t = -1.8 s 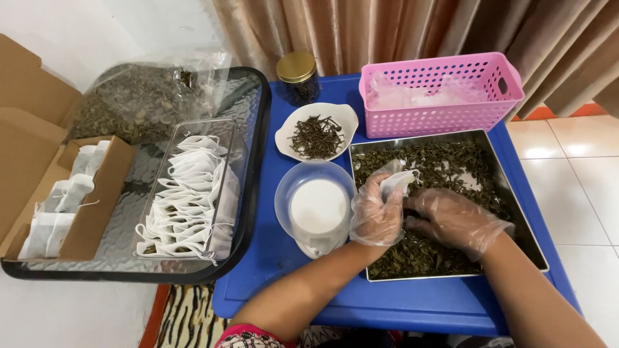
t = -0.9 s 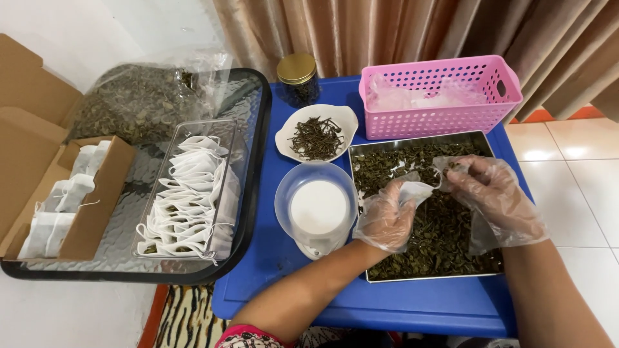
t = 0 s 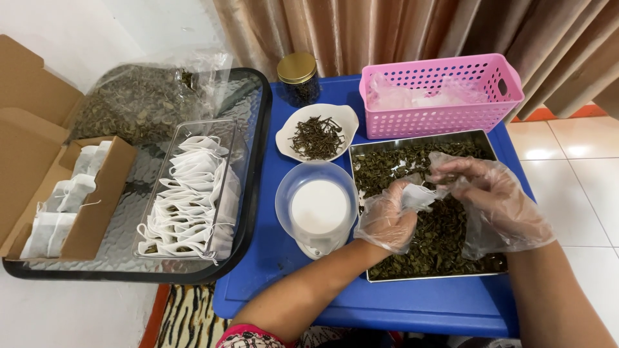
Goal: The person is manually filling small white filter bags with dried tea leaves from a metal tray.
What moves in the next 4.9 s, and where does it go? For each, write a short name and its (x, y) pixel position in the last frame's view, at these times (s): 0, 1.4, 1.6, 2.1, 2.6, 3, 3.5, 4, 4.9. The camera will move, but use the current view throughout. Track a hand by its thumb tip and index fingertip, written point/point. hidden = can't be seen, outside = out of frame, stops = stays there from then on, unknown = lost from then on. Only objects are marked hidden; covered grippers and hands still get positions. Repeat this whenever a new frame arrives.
white filter bag: (418, 197) (417, 200) (417, 199) (415, 199) (413, 198) (404, 190) (406, 191) (415, 198) (416, 197)
left hand: (408, 208)/(415, 182) (409, 208)/(417, 187) (410, 204)/(418, 185) (409, 206)/(415, 185) (418, 204)/(415, 183) (401, 207)/(405, 175) (402, 208)/(405, 174) (406, 207)/(416, 180) (413, 206)/(416, 182)
right hand: (451, 191)/(436, 173) (437, 192)/(430, 181) (435, 190)/(428, 180) (432, 195)/(428, 184) (437, 194)/(424, 186) (429, 197)/(435, 211) (431, 195)/(421, 188) (454, 176)/(453, 175) (438, 178)/(430, 175)

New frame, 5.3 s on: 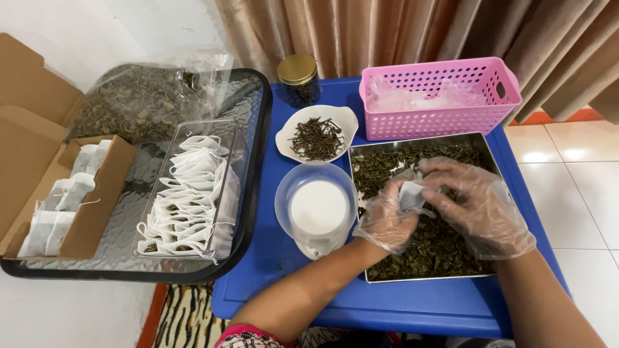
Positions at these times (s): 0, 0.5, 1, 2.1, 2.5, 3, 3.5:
white filter bag: (411, 196) (415, 201) (413, 199) (447, 169) (430, 182) (345, 197) (319, 217)
left hand: (418, 211)/(415, 177) (391, 205)/(420, 187) (418, 197)/(424, 185) (464, 257)/(462, 260) (439, 290)/(450, 274) (449, 275)/(460, 263) (435, 295)/(453, 280)
right hand: (424, 194)/(417, 186) (415, 207)/(406, 195) (417, 204)/(406, 196) (466, 160)/(465, 163) (450, 176)/(443, 162) (354, 194)/(340, 187) (362, 164)/(357, 157)

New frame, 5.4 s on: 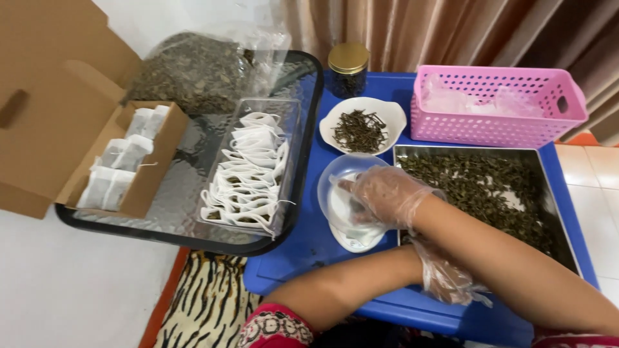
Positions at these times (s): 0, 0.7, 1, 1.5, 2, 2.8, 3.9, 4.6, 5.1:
white filter bag: (352, 201) (349, 162) (262, 75) (240, 111) (246, 126) hidden hidden (260, 124) (260, 124)
left hand: (475, 295)/(492, 275) (488, 295)/(504, 276) (400, 303)/(386, 263) (276, 223)/(205, 198) (277, 217)/(215, 196) (279, 210)/(248, 189) (272, 211)/(239, 193) (291, 235)/(212, 201) (266, 238)/(201, 219)
right hand: (351, 221)/(341, 186) (346, 159)/(346, 167) (278, 72)/(277, 74) (265, 107)/(267, 125) (236, 131)/(250, 122) (193, 173)/(249, 167) (193, 130)/(241, 124) (230, 113)/(278, 119) (300, 115)/(280, 90)

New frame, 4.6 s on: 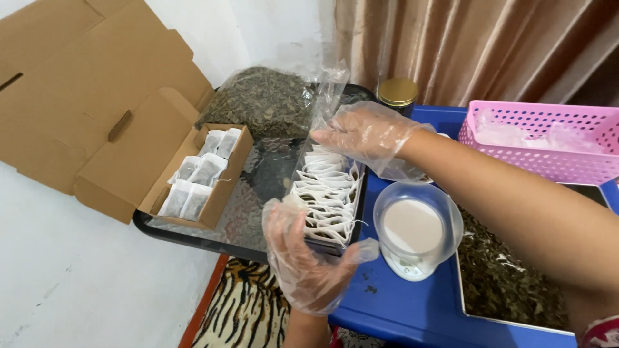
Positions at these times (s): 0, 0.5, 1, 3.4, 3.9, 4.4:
left hand: (374, 248)/(305, 211) (357, 247)/(305, 225) outside/(521, 343) (479, 312)/(488, 310) (507, 342)/(521, 328) (437, 295)/(450, 291)
right hand: (314, 135)/(355, 142) (385, 139)/(363, 117) (583, 291)/(574, 267) (618, 308)/outside (496, 251)/(498, 207) (534, 216)/(501, 196)

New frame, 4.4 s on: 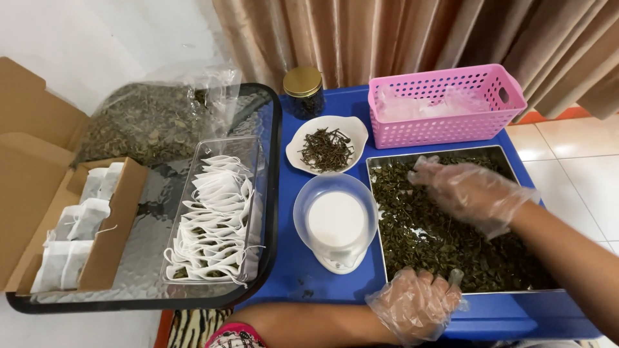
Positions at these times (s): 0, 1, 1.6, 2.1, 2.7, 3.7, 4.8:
white filter bag: hidden hidden (467, 65) (485, 54) (507, 70) (427, 194) (428, 183)
left hand: (376, 279)/(386, 273) (455, 307)/(464, 286) (459, 308)/(460, 287) (461, 309)/(459, 287) (465, 304)/(461, 286) (422, 188)/(417, 180) (438, 203)/(440, 198)
right hand: (439, 186)/(412, 170) (429, 107)/(420, 105) (465, 80)/(464, 76) (490, 64)/(489, 69) (514, 78)/(523, 73) (446, 203)/(431, 190) (435, 209)/(434, 205)

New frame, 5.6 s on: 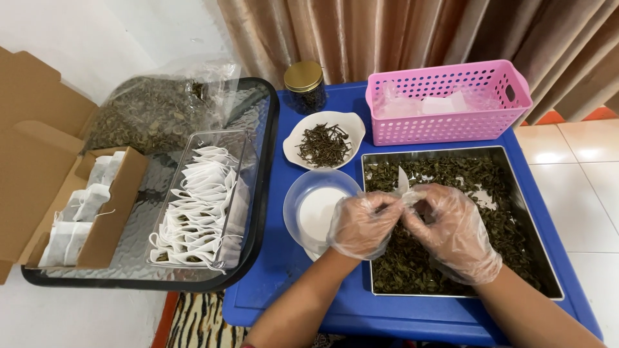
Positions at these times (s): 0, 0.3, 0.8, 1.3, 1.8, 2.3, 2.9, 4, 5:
white filter bag: (403, 184) (389, 184) (395, 180) (393, 182) (396, 183) (393, 187) (389, 195) hidden (403, 202)
left hand: (400, 205)/(397, 218) (404, 204)/(403, 206) (403, 203)/(396, 205) (401, 208)/(392, 211) (399, 209)/(390, 210) (404, 216)/(396, 216) (415, 221)/(400, 223) (432, 216)/(442, 202) (382, 200)/(389, 205)
right hand: (401, 202)/(406, 198) (405, 203)/(403, 203) (407, 200)/(401, 203) (401, 207)/(394, 206) (407, 203)/(399, 202) (404, 200)/(407, 205) (405, 206)/(410, 207) (421, 219)/(425, 218) (421, 192)/(422, 214)

